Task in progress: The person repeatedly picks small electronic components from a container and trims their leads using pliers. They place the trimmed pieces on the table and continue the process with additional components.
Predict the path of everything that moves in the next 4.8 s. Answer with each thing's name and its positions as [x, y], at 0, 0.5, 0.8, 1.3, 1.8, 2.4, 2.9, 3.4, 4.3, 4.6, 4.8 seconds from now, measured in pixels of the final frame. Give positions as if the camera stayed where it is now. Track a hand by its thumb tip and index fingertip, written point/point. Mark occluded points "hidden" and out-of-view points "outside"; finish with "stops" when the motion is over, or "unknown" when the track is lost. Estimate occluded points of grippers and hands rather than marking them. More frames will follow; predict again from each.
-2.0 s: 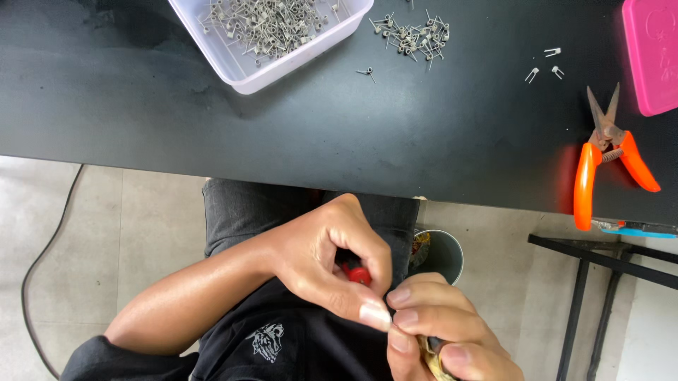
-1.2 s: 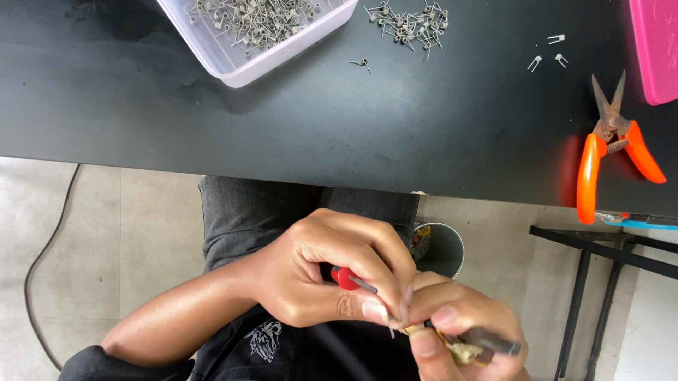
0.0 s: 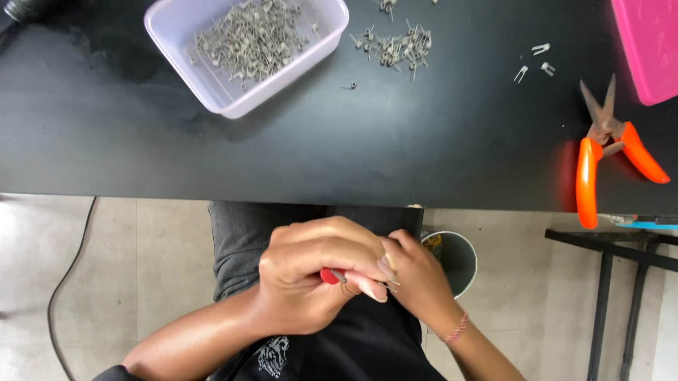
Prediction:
red and black precision screwdriver: [331, 276] [348, 256] [373, 171] [320, 246] [343, 250] [346, 265] [308, 227] [353, 262] [359, 217] [348, 218] [344, 220]
pliers with yellowish wrapped handles: [414, 283] [394, 258] [394, 258] [394, 258] [394, 258] [394, 258] [394, 258] [394, 258] [381, 263] [394, 256] [412, 268]
small wire coil with two leads: [390, 283] [406, 250] [386, 179] [476, 74] stops
small wire coil with two leads: [352, 86] [352, 86] [352, 86] [352, 86] [352, 86] [352, 86] [393, 189] [420, 254] [386, 213] stops
left hand: [383, 273]/[386, 279] [397, 253]/[402, 249] [376, 166]/[386, 173] [354, 239]/[378, 223] [376, 247]/[385, 254] [377, 273]/[388, 264] [345, 228]/[348, 218] [366, 266]/[375, 264] [371, 208]/[375, 221] [365, 209]/[376, 216] [361, 209]/[367, 223]
right hand: [378, 261]/[380, 249] [580, 140]/[633, 108] [493, 164]/[513, 139] [415, 183]/[403, 171] [415, 203]/[400, 185] [387, 91]/[379, 74] [398, 183]/[390, 176] [405, 266]/[431, 256] [373, 276]/[375, 247] [381, 269]/[390, 242] [417, 272]/[409, 231]

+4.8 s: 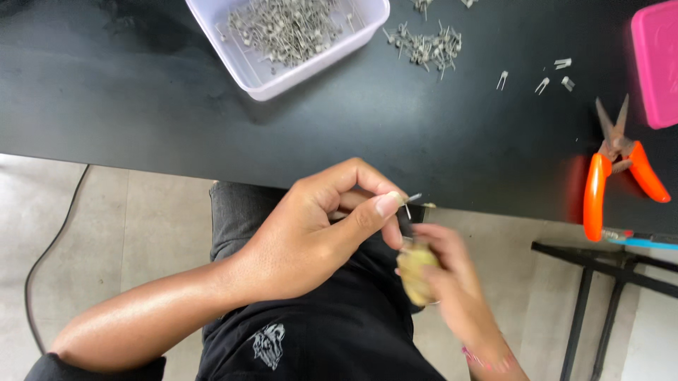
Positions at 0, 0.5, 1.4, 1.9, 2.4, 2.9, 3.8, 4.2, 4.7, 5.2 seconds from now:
red and black precision screwdriver: [373, 210] [373, 204] [404, 196] [398, 201] [400, 199] [403, 198] [411, 193] [413, 193] [404, 195] [418, 218]
pliers with yellowish wrapped handles: [416, 265] [434, 255] [429, 263] [430, 263] [425, 259] [427, 262] [432, 268] [434, 267] [434, 268] [442, 269]
small wire coil with two leads: [407, 203] [402, 198] [398, 202] [398, 208] [399, 207] [399, 207] [407, 197] [409, 198] [399, 200] [412, 221]
left hand: [393, 200]/[394, 215] [387, 198]/[392, 203] [358, 193]/[389, 187] [380, 213]/[396, 207] [380, 209]/[397, 206] [380, 209]/[396, 206] [398, 201]/[399, 186] [403, 201]/[399, 184] [382, 199]/[393, 192] [403, 234]/[395, 220]
right hand: [422, 269]/[415, 228] [434, 263]/[455, 253] [423, 271]/[443, 266] [432, 271]/[449, 262] [426, 267]/[444, 259] [435, 270]/[448, 264] [426, 273]/[452, 276] [429, 278]/[455, 275] [426, 277]/[454, 280] [438, 280]/[465, 273]

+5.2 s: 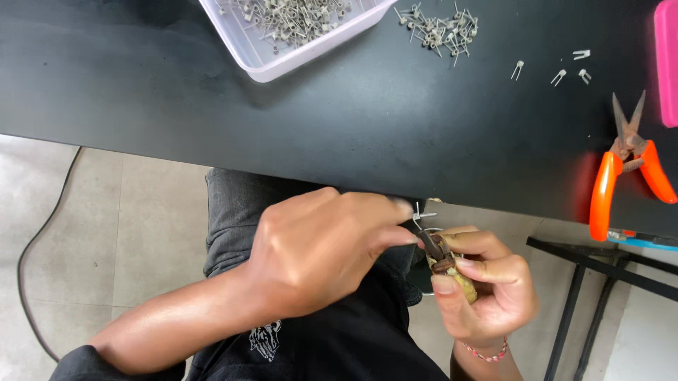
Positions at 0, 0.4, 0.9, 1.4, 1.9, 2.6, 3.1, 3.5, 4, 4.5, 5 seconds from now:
red and black precision screwdriver: [426, 215] [408, 206] [374, 219] [379, 212] [407, 205] [423, 205] [383, 206] [429, 222] [445, 291] [433, 310] [421, 303]
pliers with yellowish wrapped handles: [445, 267] [441, 261] [442, 264] [443, 260] [442, 257] [441, 267] [448, 275] [447, 282] [473, 295] [420, 297] [442, 301]
small wire coil with two leads: [416, 217] [411, 209] [419, 213] [419, 208] [415, 203] [417, 209] [424, 216] [423, 223] [438, 293] [390, 292] [396, 293]
left hand: [409, 231]/[401, 215] [383, 198]/[411, 220] [409, 229]/[414, 196] [402, 221]/[400, 182] [394, 196]/[421, 213] [400, 210]/[415, 179] [412, 208]/[411, 210] [387, 228]/[360, 241] [429, 302]/[425, 280] [420, 282]/[411, 284] [412, 279]/[409, 285]
right hand: [440, 279]/[469, 272] [434, 271]/[459, 266] [436, 276]/[463, 270] [438, 273]/[465, 267] [436, 268]/[463, 264] [437, 278]/[462, 274] [443, 287]/[472, 282] [454, 291]/[471, 288] [486, 308]/[490, 293] [442, 310]/[413, 267] [440, 326]/[446, 303]

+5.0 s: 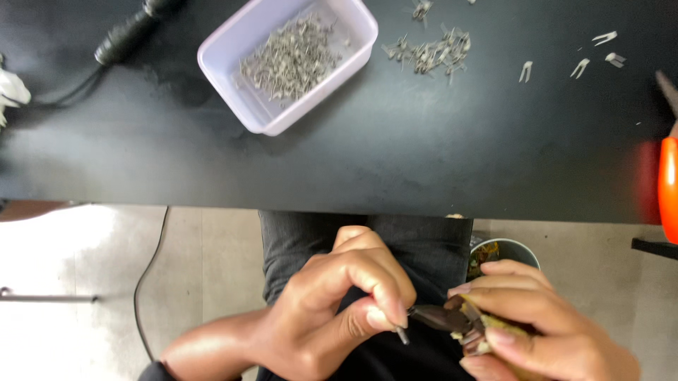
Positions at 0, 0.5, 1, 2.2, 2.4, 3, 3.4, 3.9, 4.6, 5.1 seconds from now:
red and black precision screwdriver: [402, 333] [382, 288] [355, 288] [418, 243] [422, 249] [347, 292] [385, 317] [367, 317] [372, 299] [362, 302]
pliers with yellowish wrapped handles: [469, 326] [478, 295] [471, 328] [455, 303] [459, 307] [500, 298] outside outside [500, 372] [443, 277]
small wire coil with two leads: [404, 321] [403, 304] [435, 299] [428, 247] [433, 254] [391, 326] [407, 337] [425, 351] [423, 332] [413, 338]
left hand: [386, 311]/[396, 315] [387, 301]/[404, 242] [401, 297]/[388, 306] [398, 251]/[393, 257] [401, 259]/[405, 261] [379, 318]/[404, 267] [413, 370]/[427, 321] [402, 348]/[427, 337] [402, 340]/[434, 326] [397, 339]/[416, 323]
right hand: [470, 354]/[472, 329] [480, 301]/[495, 298] [477, 337]/[490, 331] [457, 325]/[482, 316] [463, 330]/[490, 316] [529, 312]/[536, 286] outside [452, 366]/outside [443, 348]/[467, 340] [416, 284]/[419, 261]

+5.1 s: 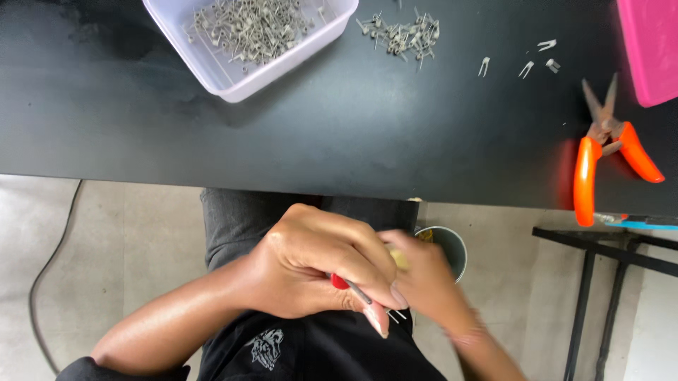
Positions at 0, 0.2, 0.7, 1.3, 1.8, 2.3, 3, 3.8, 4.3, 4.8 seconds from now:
red and black precision screwdriver: [340, 280] [341, 283] [377, 228] [439, 155] [441, 159] [443, 154] [410, 120] [340, 213] [347, 211] [386, 241]
orange-handled snips: [605, 138] [605, 138] [609, 138] [480, 206] [480, 208] [492, 200] [615, 120] stops
small wire coil with two leads: [394, 313] [403, 308] [442, 239] [493, 155] [497, 160] [499, 152] [514, 85] stops
small wire coil with two leads: hidden hidden hidden hidden hidden hidden hidden [423, 115] [436, 115] [445, 234]
left hand: [378, 316]/[396, 298] [382, 306]/[405, 296] [441, 235]/[447, 235] [492, 149]/[498, 148] [491, 145]/[499, 152] [499, 144]/[505, 147] [453, 107]/[477, 73] [371, 198]/[398, 184] [368, 201]/[402, 188] [396, 246]/[399, 239]
right hand: [371, 267]/[373, 245] [354, 263]/[382, 232] [590, 142]/[644, 110] [482, 240]/[513, 178] [486, 243]/[519, 179] [516, 224]/[540, 162] [574, 97]/[557, 84] [468, 123]/[448, 102] [448, 115]/[438, 113] [442, 242]/[467, 236]

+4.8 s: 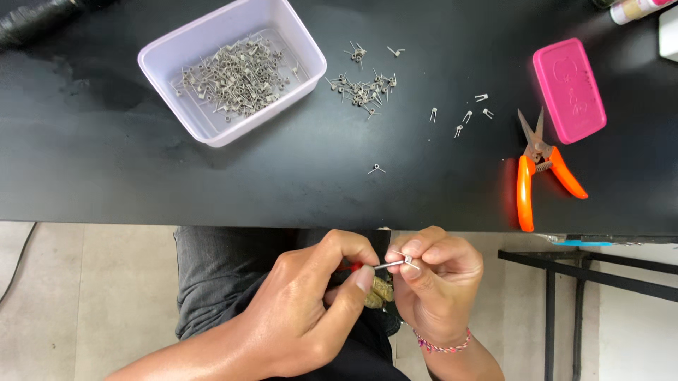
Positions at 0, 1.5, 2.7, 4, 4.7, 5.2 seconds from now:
red and black precision screwdriver: [357, 269] [368, 220] [357, 230] [359, 226] [364, 222] [366, 225]
pliers with yellowish wrapped handles: [376, 291] [405, 268] [387, 276] [384, 277] [392, 286] [393, 291]
small wire coil with two leads: [408, 260] [368, 224] [356, 237] [356, 234] [363, 226] [365, 229]
left hand: [365, 273]/[368, 267] [355, 224]/[358, 225] [338, 238]/[342, 243] [336, 234]/[353, 235] [350, 227]/[354, 216] [358, 230]/[351, 217]
right hand: [406, 267]/[427, 261] [412, 274]/[424, 261] [398, 283]/[408, 273] [398, 290]/[407, 283] [393, 299]/[415, 294] [395, 302]/[418, 297]

